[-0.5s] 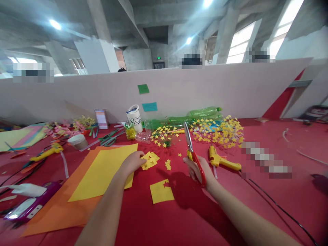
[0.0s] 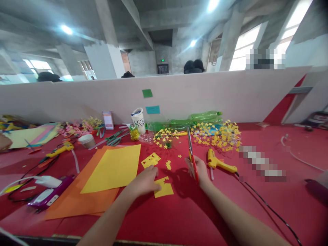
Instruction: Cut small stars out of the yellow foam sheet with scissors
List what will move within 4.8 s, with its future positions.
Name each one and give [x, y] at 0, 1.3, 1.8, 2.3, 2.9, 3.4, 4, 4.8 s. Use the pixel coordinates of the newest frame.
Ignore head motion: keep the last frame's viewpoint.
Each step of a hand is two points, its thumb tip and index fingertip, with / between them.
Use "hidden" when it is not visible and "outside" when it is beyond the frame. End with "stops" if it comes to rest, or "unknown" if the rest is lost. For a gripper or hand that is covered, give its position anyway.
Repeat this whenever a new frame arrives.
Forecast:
red-handled scissors: [193, 158] [186, 160] [190, 158] [188, 160] [181, 165] [179, 168] [178, 171] [178, 171]
small yellow foam square with star cutouts: [163, 187] [168, 162] [176, 161] [175, 163] [157, 148] [158, 152] [155, 154] [155, 154]
left hand: [158, 187]/[157, 179] [166, 159]/[164, 158] [177, 161]/[178, 159] [178, 166]/[178, 166] [161, 151]/[161, 153] [162, 153]/[163, 156] [158, 151]/[159, 151] [158, 151]/[159, 150]
right hand: [185, 159]/[188, 164] [180, 161]/[184, 166] [181, 161]/[185, 165] [180, 165]/[182, 168] [176, 172]/[182, 174] [174, 173]/[182, 177] [172, 174]/[180, 182] [172, 173]/[179, 183]

